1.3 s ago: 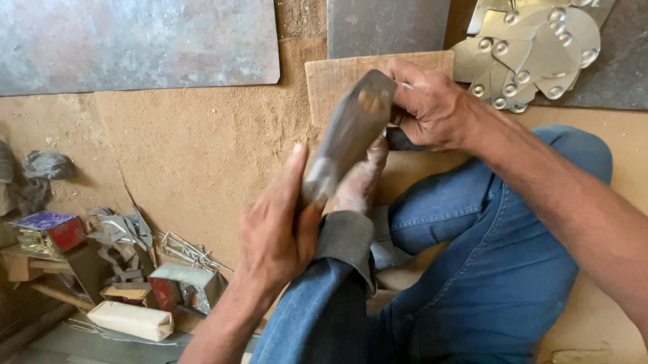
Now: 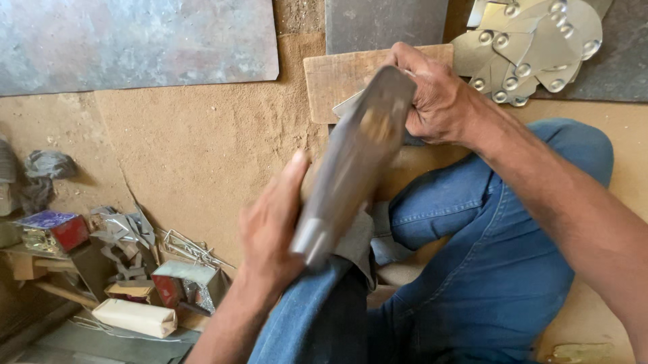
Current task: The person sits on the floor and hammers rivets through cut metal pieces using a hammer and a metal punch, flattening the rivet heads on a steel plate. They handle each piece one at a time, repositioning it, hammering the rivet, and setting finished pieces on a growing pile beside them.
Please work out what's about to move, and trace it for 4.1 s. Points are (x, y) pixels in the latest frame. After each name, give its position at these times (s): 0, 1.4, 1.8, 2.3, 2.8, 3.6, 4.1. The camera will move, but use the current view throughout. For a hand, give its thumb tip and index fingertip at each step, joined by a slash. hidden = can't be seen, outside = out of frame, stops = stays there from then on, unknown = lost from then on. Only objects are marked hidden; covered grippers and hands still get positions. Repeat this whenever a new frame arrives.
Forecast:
hammer with wooden handle: (352, 167) (279, 166) (283, 166) (295, 171) (336, 161) (300, 205) (316, 141)
metal punch: hidden (403, 115) (396, 93) (372, 109) hidden hidden (368, 108)
triangular metal piece with rivet: (347, 107) (376, 106) (370, 109) hidden hidden hidden (376, 122)
left hand: (328, 199)/(297, 142) (291, 204)/(272, 177) (291, 205)/(270, 175) (292, 220)/(273, 193) (303, 215)/(287, 173) (313, 217)/(291, 172) (308, 201)/(289, 163)
right hand: (377, 104)/(370, 102) (383, 105)/(406, 92) (387, 96)/(380, 98) (378, 119)/(364, 110) (385, 127)/(355, 117) (374, 124)/(356, 114) (373, 119)/(358, 112)

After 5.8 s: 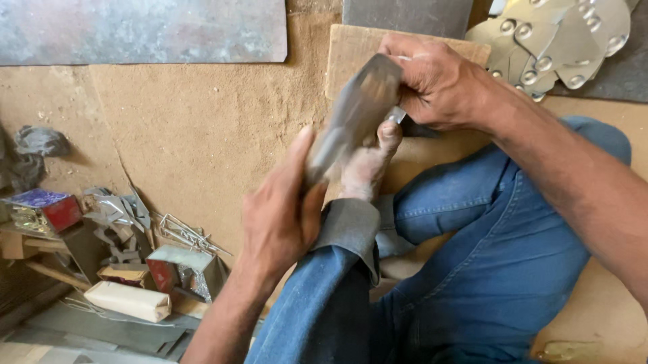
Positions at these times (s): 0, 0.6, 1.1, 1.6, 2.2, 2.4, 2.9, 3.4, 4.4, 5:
hammer with wooden handle: (349, 121) (353, 120) (330, 133) (322, 139) (305, 156) (308, 163) (313, 245) (351, 130) (331, 117) (331, 105)
metal punch: hidden hidden (405, 84) (410, 69) (392, 85) (392, 97) (388, 103) (387, 100) (386, 91) hidden
left hand: (320, 188)/(301, 138) (315, 182)/(298, 146) (311, 197)/(292, 163) (317, 192)/(302, 162) (302, 205)/(288, 179) (304, 209)/(296, 186) (285, 205)/(293, 193) (310, 191)/(293, 158) (316, 188)/(296, 144) (312, 188)/(294, 145)
right hand: (386, 91)/(368, 85) (382, 90)/(369, 84) (393, 98)/(394, 91) (392, 96)/(393, 87) (389, 98)/(381, 94) (387, 110)/(381, 104) (396, 110)/(374, 100) (392, 112)/(370, 103) (384, 109)/(372, 97) (385, 98)/(365, 86)

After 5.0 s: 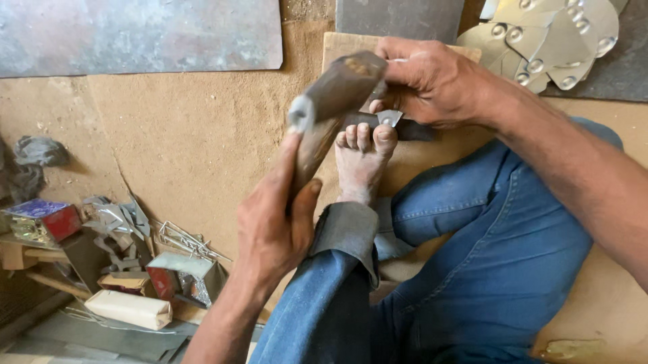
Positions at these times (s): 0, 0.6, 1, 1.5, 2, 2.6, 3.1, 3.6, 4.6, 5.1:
hammer with wooden handle: (326, 111) (337, 112) (309, 164) (341, 126) (298, 151) (287, 157) (288, 160) (329, 220) (345, 163) (352, 114)
metal punch: hidden hidden hidden hidden (423, 22) (409, 77) (387, 102) hidden hidden hidden
triangular metal piece with rivet: (388, 115) (388, 115) (388, 115) (388, 115) (388, 115) (376, 99) (354, 99) stops
left hand: (309, 193)/(291, 151) (312, 186)/(291, 137) (310, 212)/(284, 172) (315, 194)/(292, 149) (301, 197)/(283, 171) (294, 202)/(272, 171) (292, 214)/(270, 182) (310, 222)/(276, 178) (319, 200)/(294, 146) (316, 194)/(300, 141)
right hand: (380, 102)/(359, 91) (378, 94)/(363, 88) (371, 92)/(365, 83) (379, 88)/(358, 79) (386, 62)/(391, 60) (392, 82)/(399, 62) (378, 104)/(375, 101) (394, 109)/(371, 91) (390, 100)/(374, 95) (390, 100)/(373, 92)

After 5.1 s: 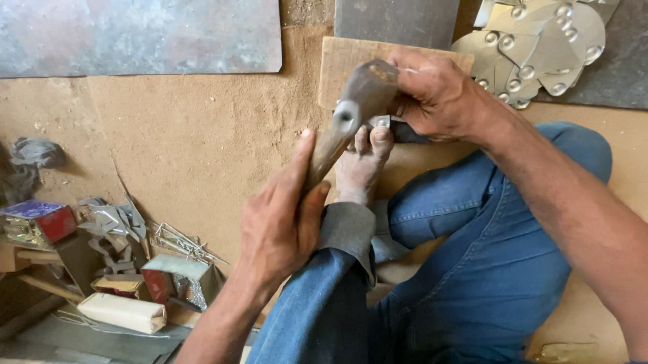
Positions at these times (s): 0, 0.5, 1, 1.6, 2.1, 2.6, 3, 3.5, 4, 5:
hammer with wooden handle: (349, 116) (360, 131) (359, 125) (360, 108) (277, 153) (260, 137) (328, 67) (349, 22) (341, 43) (291, 161)
metal punch: hidden hidden hidden hidden (434, 96) (442, 86) outside outside outside outside
triangular metal piece with rivet: (378, 118) (378, 118) (378, 118) (378, 118) (378, 118) (384, 74) outside outside outside outside
left hand: (314, 194)/(298, 142) (316, 193)/(300, 140) (316, 185)/(299, 130) (326, 179)/(302, 120) (284, 200)/(263, 169) (278, 193)/(251, 158) (313, 149)/(295, 105) (324, 111)/(311, 63) (319, 139)/(296, 94) (361, 121)/(349, 117)
right hand: (386, 104)/(370, 96) (386, 97)/(374, 95) (386, 98)/(372, 94) (388, 95)/(380, 90) (397, 101)/(402, 98) (409, 55)/(398, 45) outside outside outside outside

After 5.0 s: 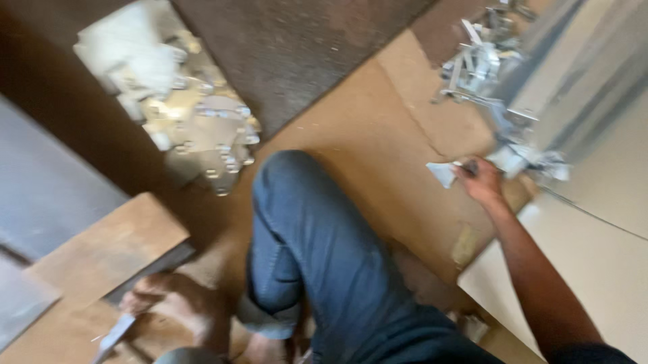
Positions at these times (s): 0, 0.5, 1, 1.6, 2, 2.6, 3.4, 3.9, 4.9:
hammer with wooden handle: (116, 339) (116, 339) (116, 339) (116, 339) (116, 339) (116, 339) (116, 339) (116, 339) (145, 345)
metal punch: (471, 168) (348, 111) (228, 120) (219, 203) (172, 222) (159, 262) (183, 178) (155, 165) (130, 246)
triangular metal piece with rivet: hidden hidden (215, 103) (188, 238) (98, 278) (107, 279) (110, 259) (102, 260) (95, 272)
rectangular wooden block: (109, 253) (109, 253) (109, 253) (109, 253) (109, 253) (109, 253) (118, 230) stops
left hand: (162, 260)/(150, 266) (182, 280)/(151, 279) outside/(181, 355) (146, 317)/(121, 299) (109, 285)/(120, 278) (150, 286)/(119, 274) (120, 257)/(110, 247) (125, 254)/(84, 246) (187, 355)/(172, 354)
right hand: (444, 157)/(455, 155) (332, 107)/(331, 102) (227, 135)/(229, 106) (222, 217)/(211, 203) (154, 242)/(144, 221) (145, 274)/(125, 255) (159, 201)/(163, 164) (141, 170)/(138, 166) (131, 249)/(129, 250)

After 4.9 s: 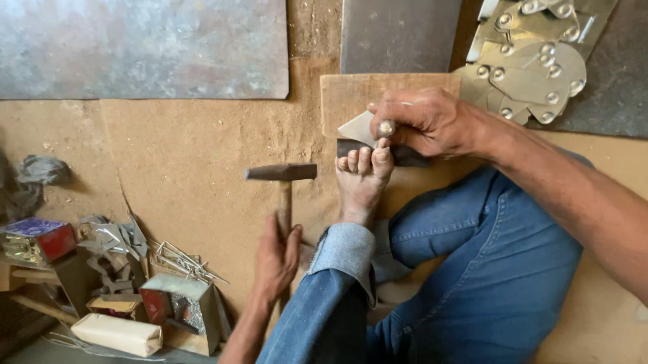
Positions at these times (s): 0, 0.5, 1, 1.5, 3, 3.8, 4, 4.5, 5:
hammer with wooden handle: (283, 194) (353, 219) (352, 171) (347, 184) (351, 158) (347, 146) (350, 136) (359, 144) (304, 203)
left hand: (298, 228)/(287, 215) (328, 241)/(319, 205) (328, 229)/(316, 196) (330, 225)/(315, 192) (329, 208)/(312, 185) (330, 203)/(314, 179) (330, 199)/(313, 178) (330, 199)/(316, 176) (311, 240)/(307, 218)
right hand: (382, 132)/(382, 132) (399, 137)/(373, 132) (393, 133)/(360, 112) (393, 133)/(360, 113) (382, 133)/(367, 122) (379, 123)/(366, 115) (378, 122)/(366, 118) (382, 117)/(368, 113) (379, 146)/(363, 133)

